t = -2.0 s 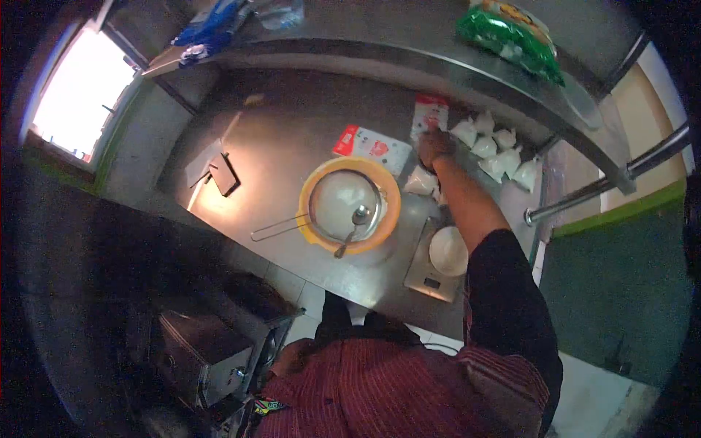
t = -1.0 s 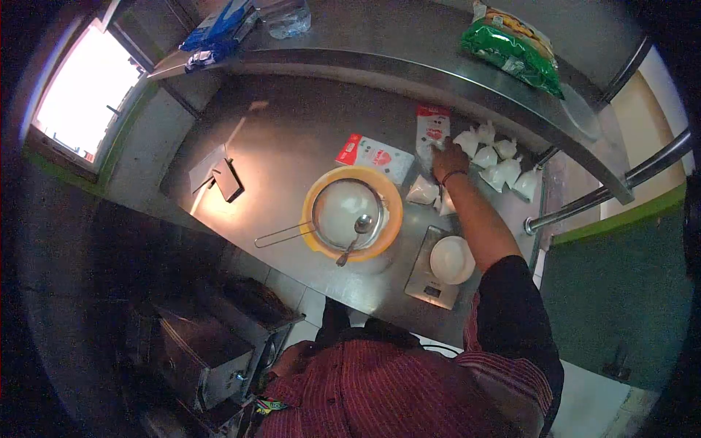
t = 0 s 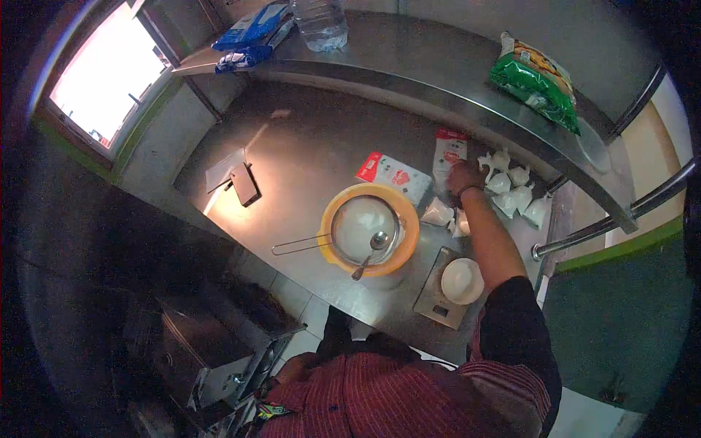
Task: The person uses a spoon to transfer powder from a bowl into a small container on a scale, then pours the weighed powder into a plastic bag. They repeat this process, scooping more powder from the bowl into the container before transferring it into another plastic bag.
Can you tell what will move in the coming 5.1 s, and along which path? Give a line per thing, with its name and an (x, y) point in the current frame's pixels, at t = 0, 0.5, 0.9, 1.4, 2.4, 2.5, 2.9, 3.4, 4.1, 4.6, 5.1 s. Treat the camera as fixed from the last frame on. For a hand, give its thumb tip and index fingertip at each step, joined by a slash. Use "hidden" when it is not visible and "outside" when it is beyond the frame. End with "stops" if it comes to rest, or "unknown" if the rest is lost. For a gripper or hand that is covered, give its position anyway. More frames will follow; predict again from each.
small white bowl: (462, 281) (462, 281) (462, 281) (461, 281) (499, 298) (500, 301) (498, 302) (498, 305) (494, 310) (488, 304) (469, 284)
clear plastic bag: (449, 173) (466, 188) (391, 338) (414, 336) (406, 311) (405, 309) (402, 299) (401, 301) (404, 315) (392, 329) (376, 332)
left hand: (320, 367)/(318, 353) (321, 347)/(310, 325) (385, 338)/(397, 309) (428, 331)/(427, 319) (433, 321)/(435, 315) (432, 320)/(434, 314) (433, 322)/(433, 315) (438, 323)/(452, 296) (431, 325)/(443, 295) (386, 332)/(390, 321) (370, 333)/(373, 328)
right hand: (456, 169)/(458, 160) (502, 187)/(498, 190) (398, 337)/(397, 332) (478, 287)/(487, 280) (512, 310)/(515, 300) (513, 313)/(517, 303) (510, 315)/(513, 307) (511, 318)/(517, 309) (508, 321)/(511, 313) (503, 316)/(507, 306) (485, 296)/(487, 286)

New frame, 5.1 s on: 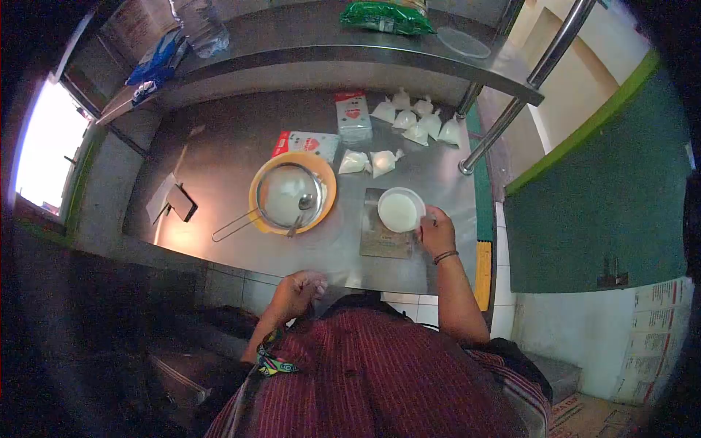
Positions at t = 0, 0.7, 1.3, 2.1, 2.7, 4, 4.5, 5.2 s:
clear plastic bag: (328, 281) (326, 275) (301, 261) (262, 223) (259, 248) (251, 234) (235, 231) (256, 244)
left hand: (322, 283)/(324, 280) (319, 283)/(322, 278) (302, 268)/(307, 264) (255, 226)/(261, 212) (222, 251)/(218, 249) (259, 251)/(256, 237) (236, 242)/(240, 231) (257, 248)/(255, 243)
right hand: (423, 215)/(422, 207) (417, 213)/(418, 203) (412, 217)/(413, 208) (298, 286)/(295, 271) (299, 253)/(303, 251) (258, 258)/(255, 254) (249, 246)/(246, 238) (263, 251)/(266, 247)

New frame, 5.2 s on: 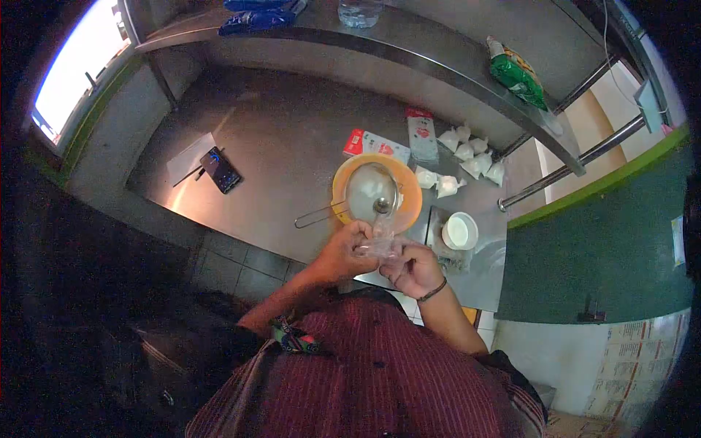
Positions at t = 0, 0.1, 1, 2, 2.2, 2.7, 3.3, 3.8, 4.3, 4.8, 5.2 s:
metal spoon: (380, 212) (380, 212) (380, 212) (380, 212) (380, 212) (380, 214) (384, 216) (408, 218) (481, 239) (462, 241) (463, 238)
clear plastic bag: (380, 241) (380, 241) (382, 238) (382, 249) (375, 259) (362, 266) (334, 266) (364, 268) (424, 250) (432, 242) (430, 239)
left hand: (378, 245)/(373, 239) (374, 245)/(366, 235) (370, 231)/(378, 241) (363, 244)/(363, 241) (344, 240)/(347, 239) (367, 290)/(378, 270) (347, 284)/(348, 267) (376, 282)/(373, 272) (429, 265)/(427, 257) (438, 254)/(431, 243) (432, 251)/(426, 234)
right hand: (395, 250)/(397, 246) (385, 257)/(387, 248) (396, 239)/(396, 237) (393, 255)/(387, 241) (393, 256)/(391, 242) (380, 247)/(373, 232) (389, 213)/(387, 209) (430, 220)/(428, 212) (514, 244)/(508, 238) (496, 240)/(491, 235) (505, 238)/(500, 234)

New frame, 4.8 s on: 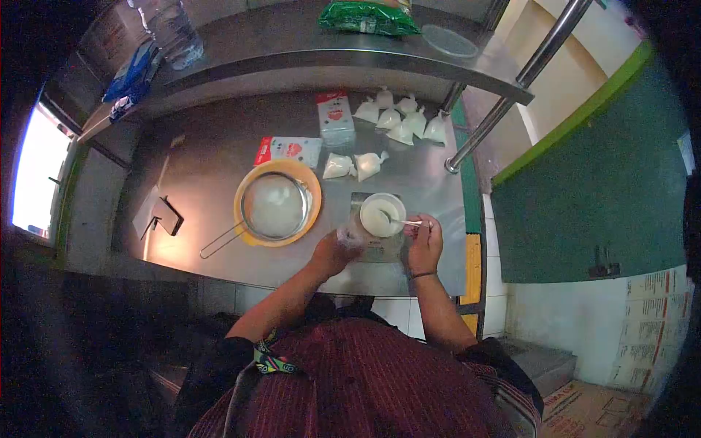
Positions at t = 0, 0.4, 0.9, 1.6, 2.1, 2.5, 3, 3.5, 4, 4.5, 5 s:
metal spoon: (403, 221) (401, 218) (408, 207) (404, 200) (405, 202) (404, 201) (400, 209) (401, 213) (402, 215) (413, 210) (397, 219)
clear plastic bag: (350, 235) (349, 232) (360, 215) (374, 207) (376, 211) (376, 212) (379, 219) (378, 221) (375, 224) (367, 225) (360, 227)
left hand: (359, 248)/(351, 236) (354, 245)/(344, 227) (371, 232)/(368, 227) (381, 228)/(381, 223) (379, 236)/(380, 229) (384, 232)/(387, 217) (389, 233)/(389, 214) (390, 236)/(389, 213) (386, 245)/(388, 222) (381, 244)/(381, 223) (373, 244)/(370, 223)
right hand: (425, 218)/(419, 212) (436, 213)/(430, 208) (448, 202)/(443, 197) (447, 189)/(440, 187) (441, 189)/(434, 186) (437, 188)/(429, 185) (428, 198)/(423, 193) (428, 207)/(425, 197) (432, 208)/(428, 195) (452, 206)/(439, 204) (423, 216)/(412, 217)

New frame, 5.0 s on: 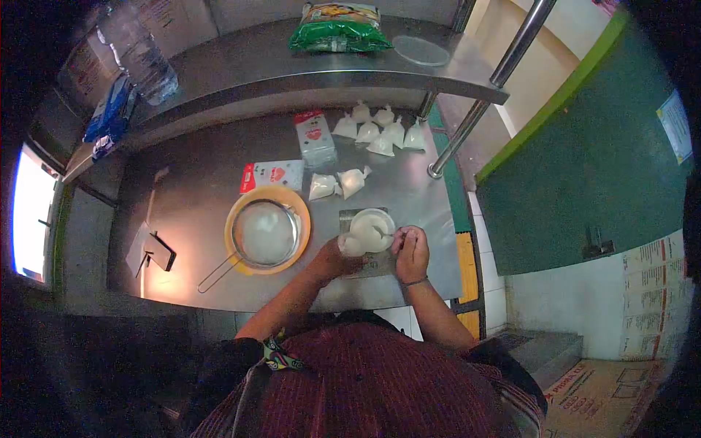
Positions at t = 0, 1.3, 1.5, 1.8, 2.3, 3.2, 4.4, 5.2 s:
metal spoon: (388, 234) (397, 223) (395, 223) (392, 224) (378, 232) (383, 234) (387, 238) (397, 227)
clear plastic bag: (352, 245) (365, 232) (365, 232) (366, 235) (370, 236) (365, 241) (352, 250) (352, 244)
left hand: (367, 260)/(361, 240) (378, 243)/(377, 245) (378, 241)/(377, 238) (379, 252)/(380, 236) (384, 248)/(382, 229) (381, 257)/(377, 234) (368, 261)/(361, 244) (367, 257)/(365, 243)
right hand: (412, 227)/(402, 230) (437, 207)/(426, 206) (436, 205)/(424, 205) (431, 199)/(416, 203) (397, 213)/(387, 217) (403, 225)/(402, 205) (401, 235)/(396, 232) (441, 216)/(429, 213)

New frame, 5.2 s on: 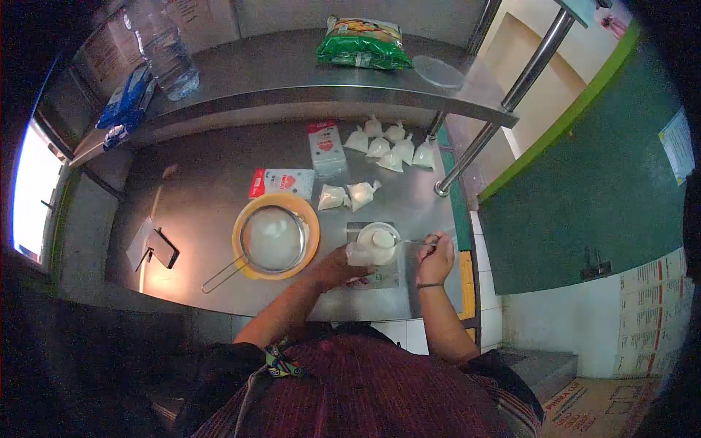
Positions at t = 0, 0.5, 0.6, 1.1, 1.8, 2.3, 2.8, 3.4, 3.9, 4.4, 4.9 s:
clear plastic bag: (360, 255) (371, 251) (372, 250) (375, 247) (375, 251) (361, 264) (355, 280) (352, 296) (306, 307) (293, 301) (285, 308)
left hand: (375, 269)/(373, 255) (383, 262)/(383, 252) (384, 263)/(385, 249) (387, 262)/(387, 252) (388, 268)/(386, 241) (376, 280)/(371, 254) (371, 297)/(367, 274) (372, 315)/(353, 277) (323, 329)/(312, 295) (289, 316)/(290, 305) (274, 299)/(268, 294)
right hand: (448, 233)/(436, 230) (453, 223)/(441, 222) (454, 224)/(439, 220) (449, 223)/(433, 224) (444, 246)/(430, 245) (436, 238)/(423, 237) (418, 237)/(416, 237) (366, 294)/(358, 288) (322, 293)/(311, 294) (300, 293)/(298, 291) (295, 305)/(298, 299)

